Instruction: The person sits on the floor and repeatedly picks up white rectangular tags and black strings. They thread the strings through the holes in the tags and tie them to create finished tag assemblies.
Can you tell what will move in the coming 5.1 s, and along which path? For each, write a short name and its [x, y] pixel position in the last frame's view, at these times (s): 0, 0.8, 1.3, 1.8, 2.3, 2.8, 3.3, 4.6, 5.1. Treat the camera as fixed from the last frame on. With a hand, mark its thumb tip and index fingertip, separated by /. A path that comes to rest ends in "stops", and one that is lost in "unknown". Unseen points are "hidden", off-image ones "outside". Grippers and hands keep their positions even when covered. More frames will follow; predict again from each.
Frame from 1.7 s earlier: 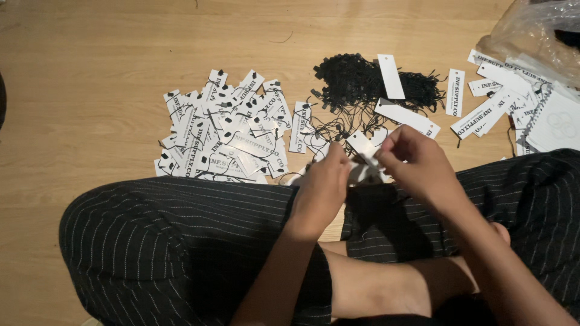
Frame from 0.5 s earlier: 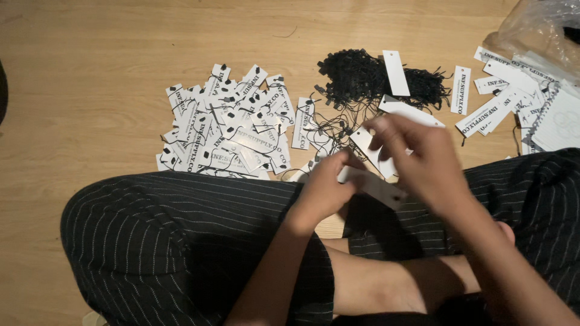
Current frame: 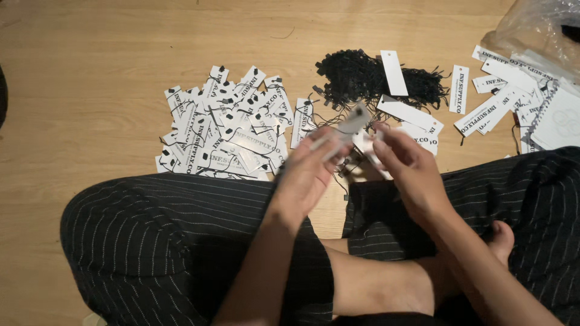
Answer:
white rectangular tag: [343, 132] [325, 140] [369, 176] [354, 146] [343, 152] [229, 121] hidden hidden hidden
black string with plastic clasp: [355, 125] [330, 140] [380, 172] [354, 146] [343, 159] [233, 121] hidden hidden hidden
white rectangular tag: [370, 149] [370, 149] [370, 149] [370, 151] [370, 152] [370, 153] [355, 140] stops
left hand: [335, 141]/[331, 130] [320, 143]/[314, 133] [367, 166]/[370, 144] [339, 150]/[331, 146] [338, 157]/[341, 147] [244, 141]/[237, 142] [377, 152]/[363, 158] [385, 173]/[356, 152] [365, 153]/[359, 156]
right hand: [373, 143]/[376, 126] [337, 176]/[336, 181] [381, 141]/[382, 138] [349, 172]/[345, 170] [344, 171]/[345, 174] [384, 175]/[385, 162] [371, 156]/[373, 153] [373, 158]/[377, 153] [370, 152]/[369, 151]

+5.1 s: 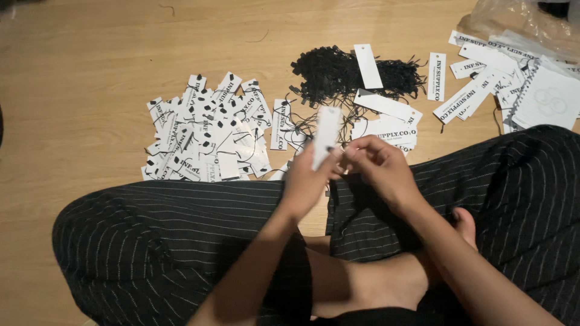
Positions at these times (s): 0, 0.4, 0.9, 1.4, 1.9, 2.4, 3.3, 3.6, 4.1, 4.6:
white rectangular tag: [326, 138] [283, 127] [262, 126] [300, 140] [311, 140] [336, 154] [338, 156] [340, 160] [339, 158] [312, 137]
black string with plastic clasp: [341, 154] [313, 153] [325, 137] [406, 129] [375, 154] [356, 147] [358, 148] [359, 149] [357, 144] [329, 135]
left hand: [338, 150]/[335, 153] [294, 131]/[298, 125] [263, 126]/[279, 123] [312, 146]/[308, 153] [313, 155]/[315, 143] [330, 165]/[338, 147] [339, 161]/[347, 142] [344, 164]/[349, 143] [339, 156]/[351, 135] [313, 138]/[311, 124]
right hand: [345, 148]/[346, 147] [339, 162]/[339, 167] [377, 140]/[370, 136] [445, 113]/[440, 105] [384, 137]/[384, 121] [357, 142]/[367, 135] [365, 149]/[367, 142] [361, 144]/[369, 141] [357, 136]/[354, 143] [340, 165]/[338, 156]

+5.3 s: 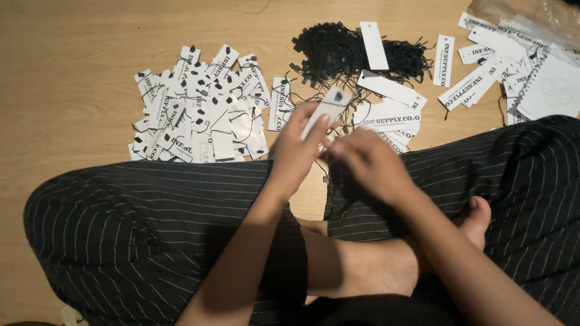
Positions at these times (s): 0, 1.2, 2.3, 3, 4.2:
white rectangular tag: [325, 113] [323, 152] [224, 117] [225, 121] [225, 121]
black string with plastic clasp: [336, 107] [332, 147] [224, 103] hidden hidden
black string with plastic clasp: hidden hidden [344, 157] [357, 119] [360, 141]
left hand: [327, 119]/[329, 110] [332, 150]/[344, 139] [220, 115]/[192, 116] [320, 114]/[335, 117] [356, 143]/[352, 142]
right hand: [330, 145]/[329, 149] [331, 148]/[329, 145] [353, 157]/[350, 151] [392, 118]/[401, 107] [365, 131]/[367, 101]

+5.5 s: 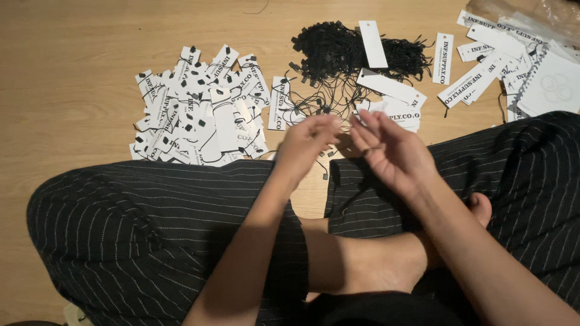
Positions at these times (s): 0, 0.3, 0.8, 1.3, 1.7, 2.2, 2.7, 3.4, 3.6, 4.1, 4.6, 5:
black string with plastic clasp: [357, 136] [355, 138] [342, 158] [348, 151] [341, 156] [347, 151] [348, 136] [322, 123] [320, 125] [323, 122] [329, 132] [324, 141]
white rectangular tag: [385, 116] [385, 116] [385, 116] [385, 116] [385, 116] [385, 116] [385, 116] [385, 116] [383, 118] [373, 121] [359, 122] [329, 127]
left hand: [342, 124]/[338, 121] [358, 145]/[348, 132] [336, 138]/[350, 119] [344, 140]/[347, 124] [338, 130]/[347, 113] [347, 142]/[352, 131] [354, 129]/[355, 128] [319, 103]/[320, 114] [297, 99]/[306, 107] [314, 111]/[325, 106] [322, 122]/[335, 112] [302, 96]/[340, 115]
right hand: [379, 115]/[372, 116] [371, 114]/[366, 113] [349, 121]/[332, 147] [384, 113]/[370, 118] [362, 109]/[327, 151] [380, 120]/[376, 113] [360, 124]/[355, 117] [382, 116]/[365, 115] [396, 116]/[384, 117] [367, 135]/[382, 120] [364, 129]/[370, 127] [357, 130]/[348, 128]

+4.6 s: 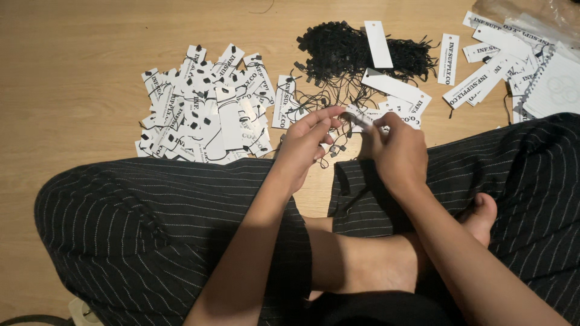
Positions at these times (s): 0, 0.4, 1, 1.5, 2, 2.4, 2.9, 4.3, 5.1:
black string with plastic clasp: [333, 131] [329, 140] [334, 140] [352, 127] [358, 119] [352, 125] [352, 124] [353, 139] [344, 154]
white rectangular tag: [364, 122] [335, 126] [348, 129] [347, 130] [335, 133] [334, 133] [337, 153] [339, 158] [333, 139]
left hand: [327, 121]/[340, 111] [308, 95]/[345, 115] [344, 130]/[341, 119] [356, 128]/[347, 126] [336, 133]/[344, 119] [343, 126]/[344, 120] [346, 129]/[351, 120] [350, 142]/[349, 128] [334, 119]/[334, 117]
right hand: [369, 129]/[375, 127] [362, 129]/[353, 127] [366, 111]/[361, 124] [358, 124]/[353, 120] [371, 113]/[372, 116] [354, 123]/[357, 122] [360, 123]/[361, 124] [352, 136]/[352, 134] [341, 139]/[341, 137]

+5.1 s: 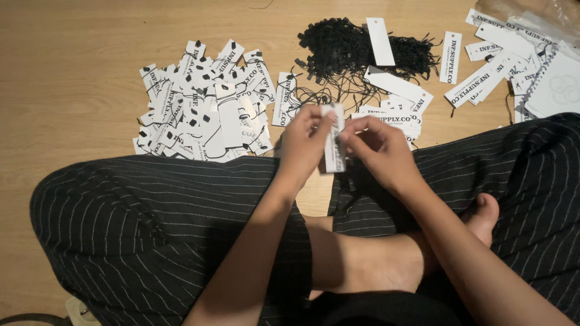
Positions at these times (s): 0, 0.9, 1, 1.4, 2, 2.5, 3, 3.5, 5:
white rectangular tag: [333, 138] [350, 121] [347, 118] [350, 120] [346, 116] [347, 113] [387, 62] stops
white rectangular tag: [382, 120] [382, 120] [382, 120] [382, 120] [382, 120] [382, 120] [382, 120] [362, 122] [369, 157]
left hand: [334, 117]/[335, 114] [346, 132]/[337, 107] [334, 119]/[321, 97] [325, 113]/[319, 115] [318, 106]/[311, 110] [323, 104]/[311, 106] [274, 105]/[283, 100] [309, 110]/[316, 107] [370, 121]/[376, 122]
right hand: [341, 137]/[341, 135] [363, 120]/[366, 114] [372, 115]/[374, 111] [371, 118]/[373, 117] [372, 114]/[372, 116] [374, 113]/[374, 114] [424, 102]/[422, 106] [373, 142]/[377, 141] [377, 124]/[375, 122]

